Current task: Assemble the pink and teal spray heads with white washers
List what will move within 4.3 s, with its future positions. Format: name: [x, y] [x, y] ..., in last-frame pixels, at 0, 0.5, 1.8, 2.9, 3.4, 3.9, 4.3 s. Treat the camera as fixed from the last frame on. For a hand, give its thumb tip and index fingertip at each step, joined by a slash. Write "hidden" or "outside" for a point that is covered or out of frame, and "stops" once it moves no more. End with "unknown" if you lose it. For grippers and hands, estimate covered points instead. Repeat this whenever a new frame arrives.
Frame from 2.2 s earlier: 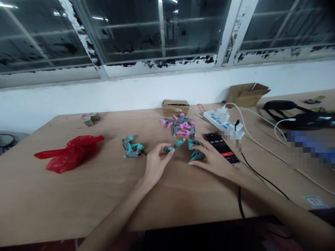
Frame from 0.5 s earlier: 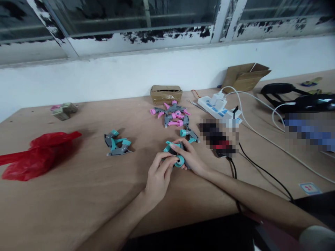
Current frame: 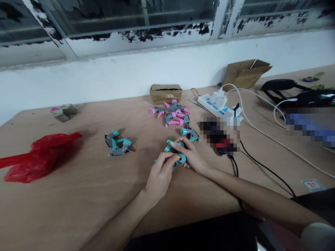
left hand: [173, 162]/[182, 159] [174, 160]/[182, 157] [176, 163]/[180, 164] [175, 164]/[182, 166] [176, 164]/[183, 166] [179, 167]/[185, 168] [177, 164]/[184, 168]
right hand: [174, 144]/[176, 146] [174, 143]/[175, 145] [172, 148]/[176, 151] [170, 147]/[175, 152] [170, 149]/[176, 152] stops

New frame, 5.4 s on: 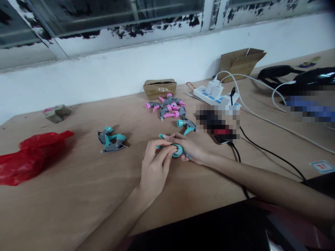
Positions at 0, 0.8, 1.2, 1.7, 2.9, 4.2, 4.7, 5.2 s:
teal and grey spray head: [176, 147] [177, 150] [177, 152] [176, 150] [179, 149] [177, 133] [176, 132] [170, 137]
small white washer: hidden hidden hidden hidden [147, 138] [143, 143] [153, 140] [159, 142]
left hand: [171, 152]/[177, 149] [172, 154]/[176, 153] [174, 156]/[176, 158] [171, 154]/[175, 157] [145, 137]/[147, 136] [144, 144]/[144, 143] [149, 140]/[149, 139] [156, 143]/[154, 142]
right hand: [165, 137]/[171, 143] [164, 140]/[168, 144] [164, 144]/[166, 144] [163, 142]/[166, 143] [168, 140]/[168, 142] [173, 134]/[176, 126] [173, 135]/[176, 131] [171, 143]/[176, 137]

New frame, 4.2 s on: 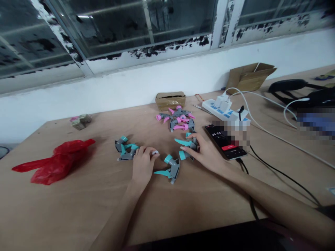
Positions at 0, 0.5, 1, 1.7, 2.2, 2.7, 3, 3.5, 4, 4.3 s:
teal and grey spray head: [188, 147] [188, 147] [183, 151] [184, 154] [184, 156] [184, 159] [178, 161] [177, 162] [176, 163] [165, 151]
small white washer: [155, 153] [166, 152] [172, 155] [175, 159] [176, 160] [177, 162] [177, 161] [177, 162] [176, 163] [161, 150]
left hand: [157, 154]/[156, 153] [163, 152]/[162, 150] [169, 157]/[168, 155] [172, 162]/[173, 161] [174, 165]/[176, 165] [177, 168]/[177, 163] [177, 168]/[172, 161] [177, 168]/[171, 163] [176, 169]/[170, 164] [163, 155]/[159, 146]
right hand: [185, 148]/[188, 139] [185, 149]/[187, 146] [184, 158]/[187, 152] [184, 159]/[188, 152] [181, 161]/[188, 156] [182, 164]/[183, 157] [185, 166]/[180, 166] [183, 167]/[178, 167] [181, 167]/[173, 162] [186, 162]/[181, 151]

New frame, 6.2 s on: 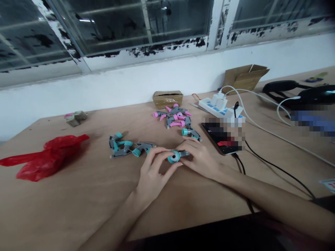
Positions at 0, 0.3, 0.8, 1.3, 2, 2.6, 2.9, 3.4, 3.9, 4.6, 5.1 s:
teal and grey spray head: [177, 155] [177, 154] [177, 156] [174, 151] [173, 148] [177, 147] [177, 148] [175, 151] stops
small white washer: [174, 157] [174, 156] [174, 154] [175, 152] [174, 152] [175, 152] hidden hidden hidden [169, 150] [173, 153]
left hand: [176, 163]/[174, 156] [172, 159]/[176, 155] [168, 155]/[173, 157] [175, 160]/[173, 151] [175, 162]/[173, 154] [176, 160]/[177, 152] [177, 160]/[177, 154] [171, 155]/[174, 156] [172, 157]/[173, 158] [166, 152]/[169, 153] [169, 154]/[172, 152]

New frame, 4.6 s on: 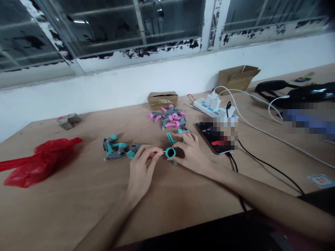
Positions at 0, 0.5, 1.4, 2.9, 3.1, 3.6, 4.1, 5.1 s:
teal and grey spray head: [171, 150] [170, 151] [170, 154] [171, 154] [170, 155] [169, 154] [170, 155] [170, 158]
small white washer: [163, 151] [168, 155] [169, 158] hidden hidden hidden hidden [172, 161]
left hand: [160, 154]/[163, 154] [164, 155]/[166, 153] [168, 159]/[168, 158] [168, 161]/[170, 160] [168, 161]/[171, 160] [168, 160]/[168, 160] [169, 161]/[171, 161] [173, 164]/[173, 155]
right hand: [170, 157]/[173, 152] [171, 159]/[171, 153] [173, 160]/[171, 156] [171, 161]/[171, 157] [171, 161]/[170, 157] [170, 160]/[169, 157] [169, 163]/[169, 158] [172, 160]/[163, 161]

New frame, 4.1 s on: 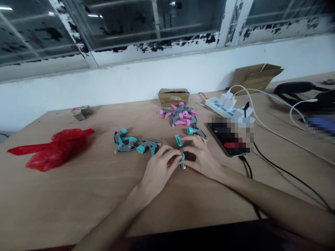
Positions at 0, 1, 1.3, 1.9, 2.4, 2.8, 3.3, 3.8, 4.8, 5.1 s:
teal and grey spray head: [181, 153] [182, 156] [182, 155] [183, 154] [183, 154] [185, 154] [186, 154] [181, 154] [155, 145] [149, 145]
teal and grey spray head: [196, 132] [196, 132] [196, 132] [196, 132] [196, 132] [196, 132] [196, 132] [196, 132] [193, 136] [192, 144]
left hand: [180, 158]/[182, 158] [184, 162]/[185, 152] [184, 162]/[185, 152] [184, 161]/[185, 151] [184, 162]/[186, 152] [185, 161]/[186, 152] [185, 162]/[188, 153] [183, 162]/[189, 151] [162, 144]/[163, 139] [177, 154]/[177, 146]
right hand: [180, 160]/[180, 155] [183, 157]/[174, 158] [183, 155]/[174, 158] [184, 156]/[180, 156] [183, 155]/[181, 158] [183, 155]/[182, 159] [185, 156]/[178, 153] [185, 161]/[177, 157] [188, 141]/[190, 129] [187, 149]/[186, 139]

